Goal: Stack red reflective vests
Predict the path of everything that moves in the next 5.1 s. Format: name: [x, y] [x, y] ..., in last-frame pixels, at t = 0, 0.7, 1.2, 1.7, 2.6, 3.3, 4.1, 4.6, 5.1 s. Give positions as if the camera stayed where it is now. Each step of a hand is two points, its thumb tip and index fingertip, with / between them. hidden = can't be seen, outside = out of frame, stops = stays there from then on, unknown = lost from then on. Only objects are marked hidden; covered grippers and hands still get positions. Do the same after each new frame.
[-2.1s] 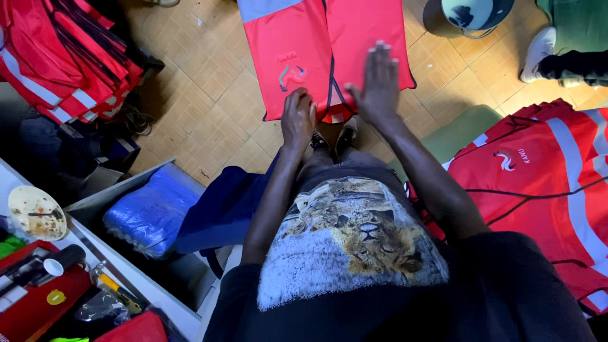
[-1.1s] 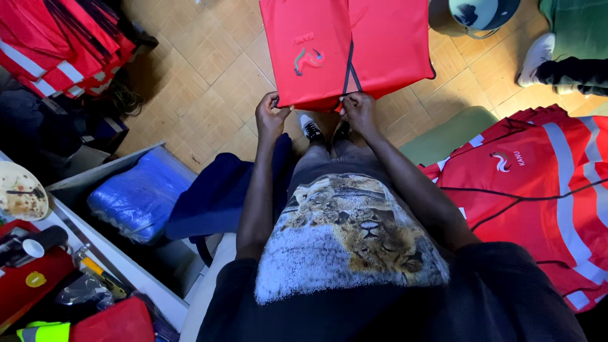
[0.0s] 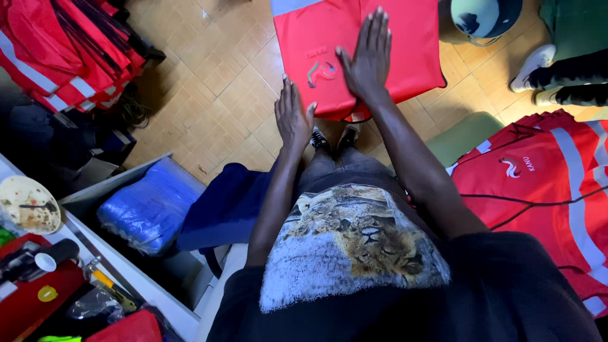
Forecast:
red reflective vest with dark logo: [359, 52] [356, 44] [359, 51] [365, 52] [362, 55] [373, 55] [376, 49] [379, 42] [386, 42]
left hand: [315, 103]/[294, 83] [314, 105]/[307, 90] [382, 100]/[375, 96] [349, 96]/[361, 107] [315, 119]/[290, 115] [315, 110]/[310, 105] [297, 115]/[293, 102] [376, 104]/[393, 79] [387, 104]/[396, 84]
right hand: [337, 45]/[370, 14] [421, 62]/[449, 48] [429, 89]/[437, 89] [376, 123]/[382, 93] [361, 103]/[355, 107] [326, 142]/[319, 119] [377, 103]/[384, 79] [387, 106]/[392, 76] [400, 97]/[403, 70]

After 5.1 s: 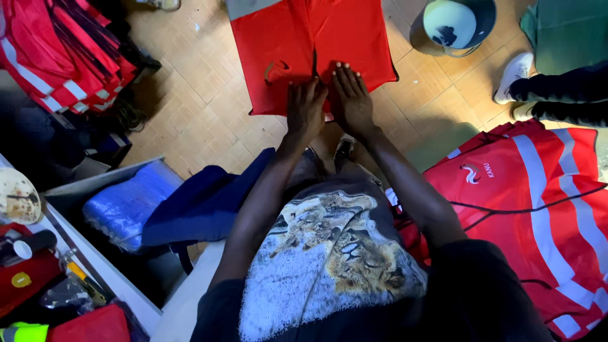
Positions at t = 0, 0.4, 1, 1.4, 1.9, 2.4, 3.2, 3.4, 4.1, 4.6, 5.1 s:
red reflective vest with dark logo: [312, 48] [308, 54] [307, 56] [308, 56] [295, 56] [173, 52] [173, 52] hidden hidden hidden hidden
red reflective vest with dark logo: hidden hidden hidden hidden hidden hidden [403, 43] [345, 57] [309, 60] [313, 61] [314, 58]
left hand: [320, 106]/[325, 87] [327, 96]/[320, 93] [306, 99]/[305, 82] [307, 99]/[306, 87] [314, 109]/[313, 98] [301, 130]/[299, 129] [312, 130]/[322, 130] [312, 126]/[314, 114] [273, 124]/[273, 108] [276, 124]/[278, 113] [285, 124]/[282, 115]
right hand: [333, 100]/[332, 74] [340, 84]/[350, 49] [285, 47]/[296, 5] [336, 16]/outside [352, 78]/[369, 50] [319, 123]/[316, 119] [351, 117]/[347, 113] [352, 100]/[349, 96] [288, 113]/[291, 82] [250, 69]/[259, 30] [299, 64]/[320, 29]

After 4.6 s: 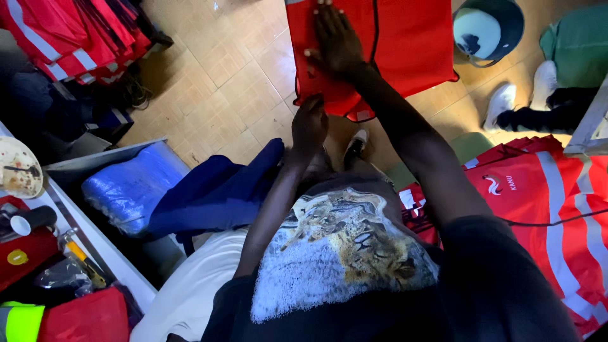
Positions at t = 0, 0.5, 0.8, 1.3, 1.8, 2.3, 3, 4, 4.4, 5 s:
red reflective vest with dark logo: [372, 49] [375, 46] [378, 45] [373, 43] [367, 48] [376, 49] [388, 52] [355, 53] stops
left hand: [321, 112]/[325, 100] [331, 112]/[329, 103] [362, 109]/[363, 95] [399, 103]/[384, 95] [382, 108]/[387, 94] [356, 116]/[353, 113] [322, 107]/[298, 88] [304, 109]/[295, 92] [368, 118]/[373, 111] [379, 117]/[381, 107]
right hand: [302, 51]/[316, 10] [355, 51]/[384, 17] [388, 12]/outside [459, 59]/[459, 77] [395, 99]/[415, 66] [385, 99]/[382, 93] [361, 105]/[366, 108] [422, 84]/[423, 70] [400, 104]/[392, 103] [447, 104]/[444, 98]

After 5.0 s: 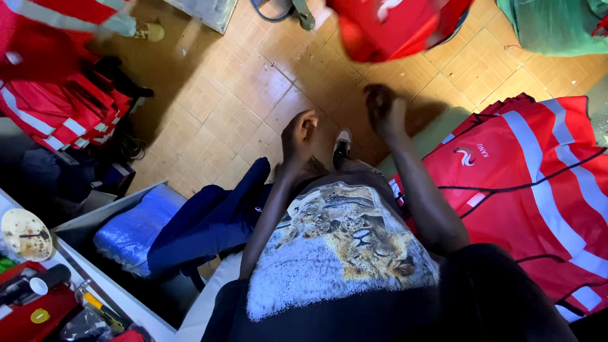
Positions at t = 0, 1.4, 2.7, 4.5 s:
red reflective vest with white KANU logo: [399, 24] [255, 93] [296, 81] [523, 291]
left hand: [313, 121]/[313, 112] [201, 128]/[205, 111] [234, 89]/[245, 86] [484, 208]/[491, 187]
right hand: [370, 94]/[365, 89] [317, 70]/[312, 67] [363, 50]/[353, 56] outside

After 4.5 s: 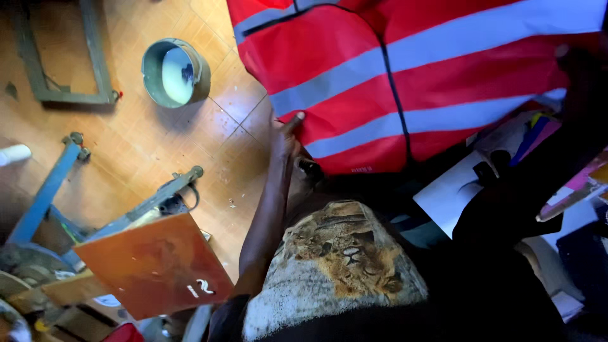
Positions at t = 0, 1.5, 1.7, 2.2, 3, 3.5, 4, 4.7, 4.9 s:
red reflective vest with white KANU logo: [399, 85] [443, 25] [439, 21] [460, 41] [448, 11] [428, 12] [315, 106] stops
red reflective vest with white KANU logo: hidden [19, 32] [19, 32] [19, 32] [19, 32] [19, 32] [19, 32] [19, 32] [199, 281]
left hand: [305, 114]/[288, 96] [337, 17]/[340, 9] [316, 45]/[307, 28] [369, 57]/[375, 53] [362, 75]/[362, 47] [307, 97]/[308, 82] [269, 166]/[267, 156] [262, 291]/[261, 296] [252, 302]/[252, 313]
right hand: [555, 66]/[564, 41] [418, 22]/outside [412, 19]/outside [399, 19]/outside outside [366, 35]/outside [331, 52]/[338, 23] [237, 239]/[235, 240] [249, 245]/[251, 241]

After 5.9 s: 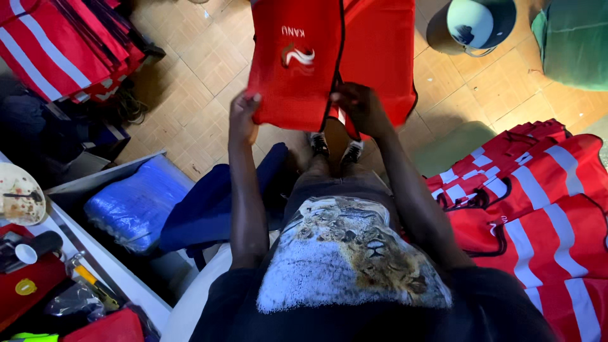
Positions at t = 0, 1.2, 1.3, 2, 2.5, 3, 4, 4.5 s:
red reflective vest with white KANU logo: [334, 59] [343, 66] [344, 72] [343, 66] [387, 109] [532, 142] outside [539, 306]
left hand: [261, 93]/[261, 89] [296, 137]/[290, 135] [301, 129]/[295, 130] [265, 63]/[283, 66] [291, 142]/[276, 144] [464, 105]/[464, 87] [567, 295]/[573, 292] [593, 258]/[592, 252]
right hand: [332, 94]/[331, 93] [398, 118]/[393, 123] [395, 121]/[387, 119] [425, 44]/[394, 40] [448, 133]/[448, 123] outside [592, 341]/[580, 338] [562, 322]/outside

